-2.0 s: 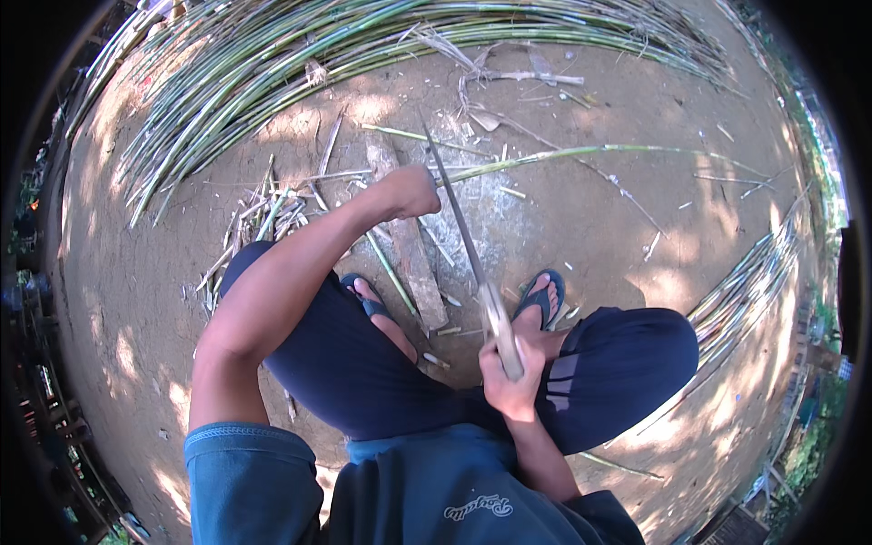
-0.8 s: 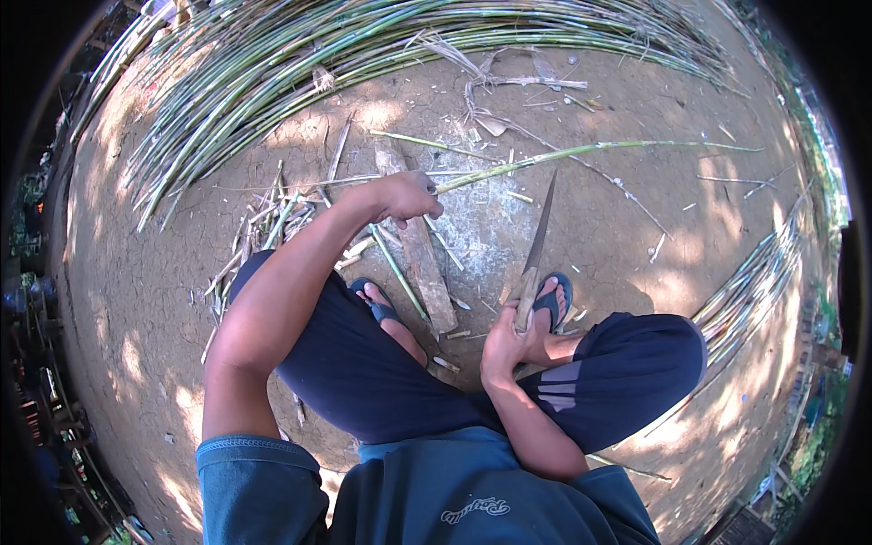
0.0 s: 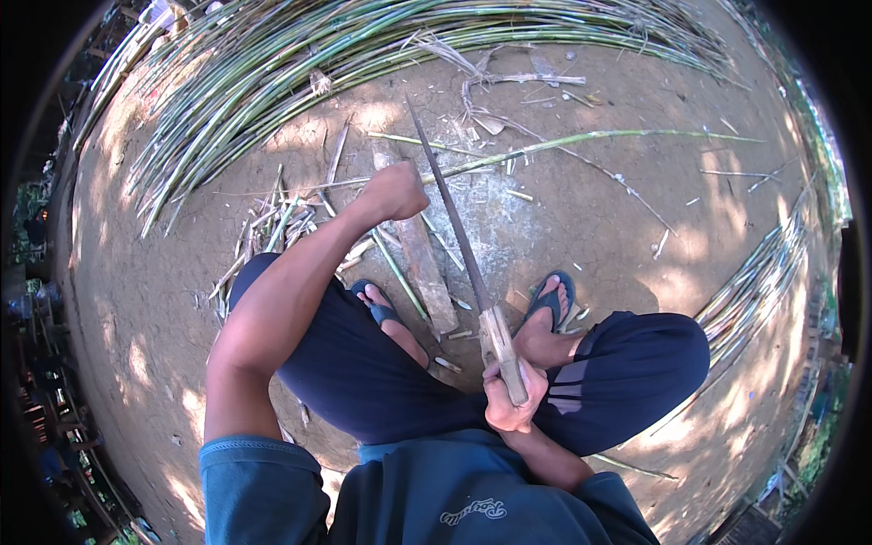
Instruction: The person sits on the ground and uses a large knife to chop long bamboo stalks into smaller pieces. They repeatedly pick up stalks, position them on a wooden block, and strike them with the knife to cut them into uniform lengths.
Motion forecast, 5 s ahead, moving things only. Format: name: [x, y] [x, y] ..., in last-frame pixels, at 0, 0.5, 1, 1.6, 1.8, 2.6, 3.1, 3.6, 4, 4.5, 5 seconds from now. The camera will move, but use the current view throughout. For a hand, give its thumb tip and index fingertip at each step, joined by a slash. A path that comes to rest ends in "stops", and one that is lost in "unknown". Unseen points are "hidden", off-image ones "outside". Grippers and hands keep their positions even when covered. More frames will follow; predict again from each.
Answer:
hand saw with wooden handle: [476, 278] [477, 287] [476, 270] [469, 254] [463, 220] [494, 212] [486, 247] [485, 238] stops
green bamboo stalk: [578, 138] [567, 140] [569, 134] [577, 163] [580, 150] [585, 152] [588, 142] [596, 179] [605, 186] [607, 176] [626, 184]
left hand: [416, 196]/[404, 195] [414, 195]/[402, 194] [418, 197]/[404, 196] [432, 218]/[414, 214] [436, 224]/[418, 217] [429, 207]/[407, 199] [418, 193]/[403, 188] [424, 223]/[418, 223] [438, 241]/[428, 238] [465, 239]/[455, 236] [471, 236]/[463, 234]
right hand: [498, 380]/[496, 379] [498, 379]/[498, 378] [498, 363]/[499, 364] [488, 334]/[488, 335] [486, 314]/[484, 314] [500, 314]/[497, 312] [457, 295]/[479, 282] [579, 167]/[556, 175] [572, 176]/[560, 190] [570, 165]/[566, 181] [589, 171]/[579, 189]

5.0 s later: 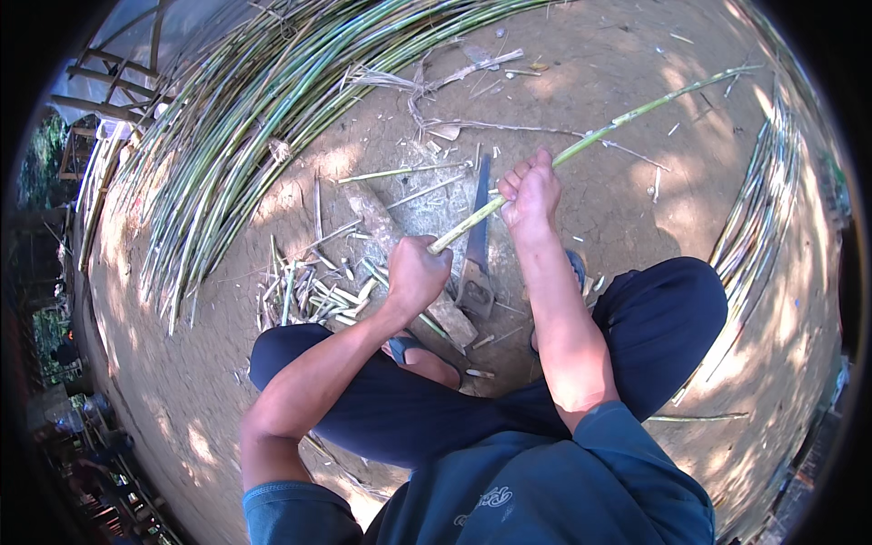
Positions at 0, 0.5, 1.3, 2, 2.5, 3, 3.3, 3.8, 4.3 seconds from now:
green bamboo stalk: [580, 144] [586, 154] [800, 134] [775, 279] [772, 263] hidden hidden hidden hidden
green bamboo stalk with thin side twig: hidden hidden hidden hidden hidden hidden hidden [390, 79] [455, 97]
left hand: [447, 253]/[442, 252] [461, 262]/[457, 260] [471, 278]/[461, 271] [450, 293]/[446, 286] [474, 296]/[463, 283] [416, 217]/[402, 204] [305, 195]/[301, 185] [312, 152]/[306, 146] [353, 160]/[349, 157]
right hand: [540, 147]/[536, 168] [540, 173]/[525, 192] [786, 129]/[780, 143] [723, 331]/[724, 340] [718, 317]/[737, 325] [614, 305]/[633, 300] [583, 328]/[600, 324] [555, 345]/[567, 345] [614, 311]/[622, 310]

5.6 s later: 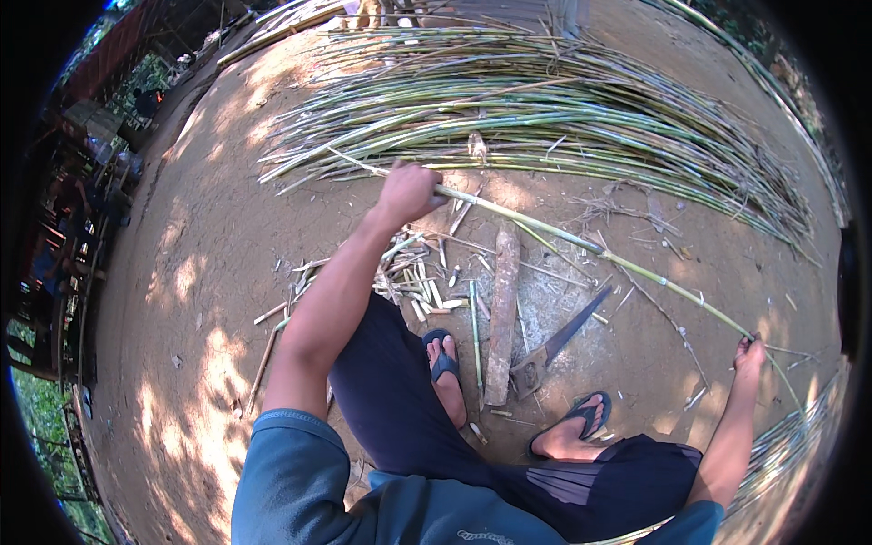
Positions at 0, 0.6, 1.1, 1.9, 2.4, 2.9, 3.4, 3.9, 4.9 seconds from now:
hand saw with wooden handle: [556, 343] [556, 343] [553, 343] [593, 377] [553, 349] [550, 352] [550, 359] [554, 363] [564, 313]
green bamboo stalk with thin side twig: [565, 236] [620, 260] [644, 292] [662, 285] [657, 286] [660, 285] [665, 287] [664, 298] [664, 299]
left hand: [442, 198]/[433, 191] [480, 242]/[467, 236] [523, 275]/[523, 267] [542, 269]/[534, 260] [531, 268]/[520, 264] [532, 259]/[527, 258] [539, 260]/[526, 258] [537, 273]/[529, 273] [541, 267]/[533, 264]
right hand: [758, 331]/[753, 329] [631, 314]/[641, 311] [504, 378]/[526, 371] [541, 460]/[554, 460] [532, 401]/[552, 396] [526, 412]/[550, 407] [539, 404]/[542, 410] [540, 407]/[539, 416] [546, 385]/[545, 393]

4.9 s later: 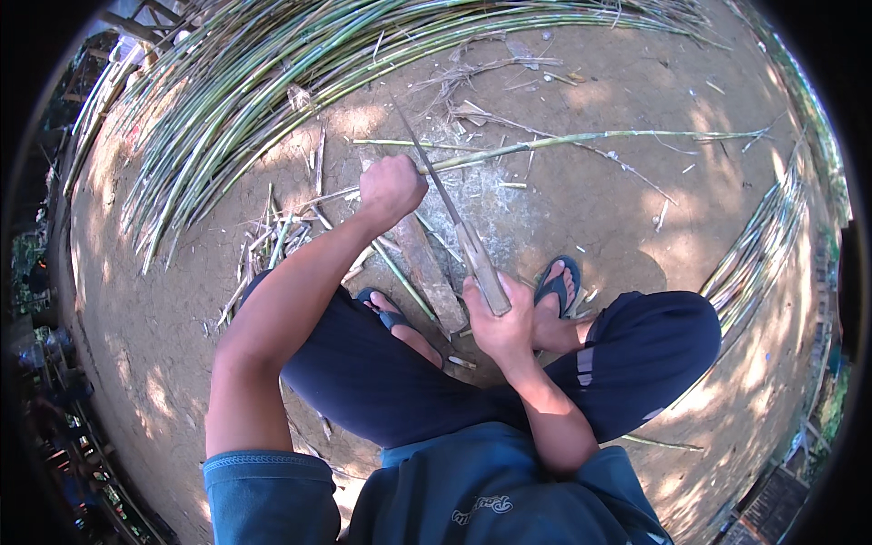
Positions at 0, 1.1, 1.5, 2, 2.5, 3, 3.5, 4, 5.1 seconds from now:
hand saw with wooden handle: [455, 218] [471, 242] [467, 232] [452, 199] [477, 255] [482, 254] [454, 215] [476, 270] [478, 271]
green bamboo stalk with thin side twig: [572, 138] [575, 136] [572, 132] [568, 127] [572, 134] [570, 130] [565, 129] [558, 118] [558, 120]
right hand: [476, 310]/[482, 317] [483, 313]/[488, 318] [482, 310]/[487, 316] [479, 297]/[485, 299] [490, 320]/[492, 313] [490, 317]/[495, 325] [479, 308]/[482, 314] [487, 317]/[487, 310] [486, 322]/[490, 330]

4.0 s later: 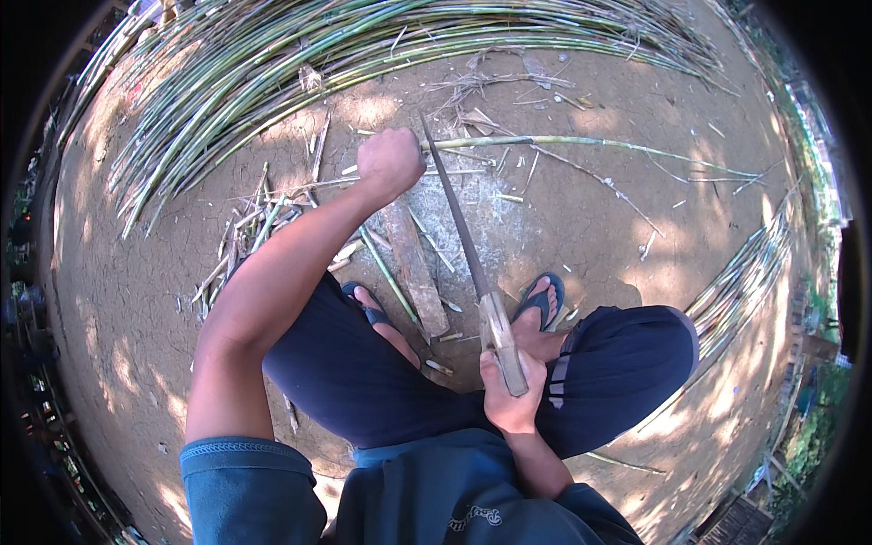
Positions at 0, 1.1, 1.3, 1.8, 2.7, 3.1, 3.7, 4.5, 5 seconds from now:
hand saw with wooden handle: [478, 275] [478, 278] [461, 218] [474, 260] [456, 250] [464, 259] [457, 254] [461, 210] [514, 195]
green bamboo stalk with thin side twig: [572, 139] [571, 141] [578, 154] [579, 141] [572, 143] [575, 143] [572, 142] [583, 151] [574, 165]
left hand: [419, 161]/[411, 161] [416, 162]/[408, 162] [415, 165]/[408, 166] [419, 155]/[407, 158] [409, 161]/[402, 159] [415, 157]/[406, 157] [404, 154]/[397, 152] [419, 169]/[412, 171] [395, 175]/[389, 172]
right hand: [485, 323]/[484, 317] [482, 328]/[485, 336] [474, 303]/[473, 311] [481, 316]/[483, 311] [468, 309]/[469, 305] [473, 306]/[472, 307] [472, 299]/[474, 303] [473, 286]/[474, 295] [506, 257]/[502, 263]

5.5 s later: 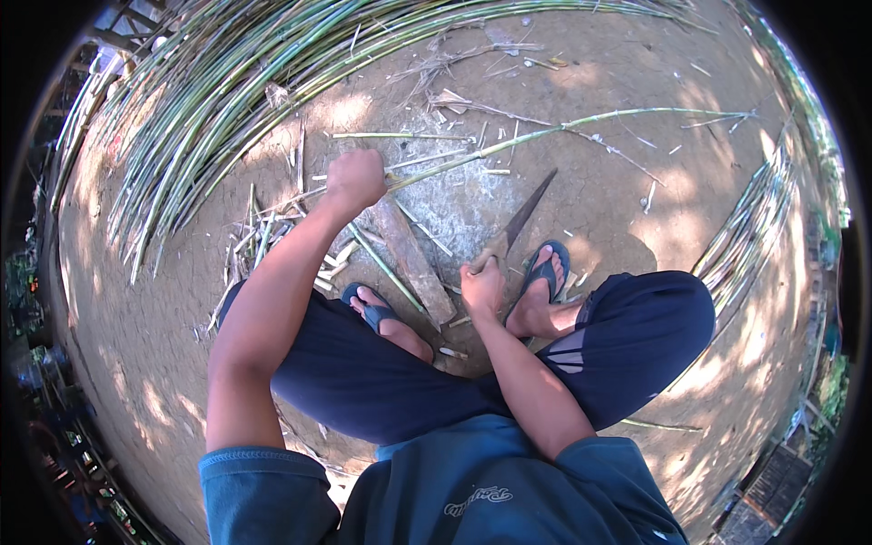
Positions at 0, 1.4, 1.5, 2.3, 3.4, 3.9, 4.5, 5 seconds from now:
green bamboo stalk with thin side twig: [556, 128] [768, 248] [774, 286] hidden hidden hidden hidden hidden
yellow-green bamboo stalk: hidden hidden hidden hidden [385, 75] [473, 66] [592, 129] [510, 118]
left hand: [374, 179]/[369, 176] [311, 130]/[293, 121] [315, 136]/[295, 126] [351, 213]/[343, 200] [287, 145]/[283, 141] [350, 123]/[343, 118] [470, 198]/[456, 187] [351, 203]/[342, 193]
right hand: [463, 264]/[485, 265] [745, 281]/[731, 292] [758, 317]/[747, 329] [686, 333]/[693, 344] [744, 267]/[744, 270] [669, 201]/[677, 203] [604, 115]/[593, 115] [548, 161]/[553, 167]

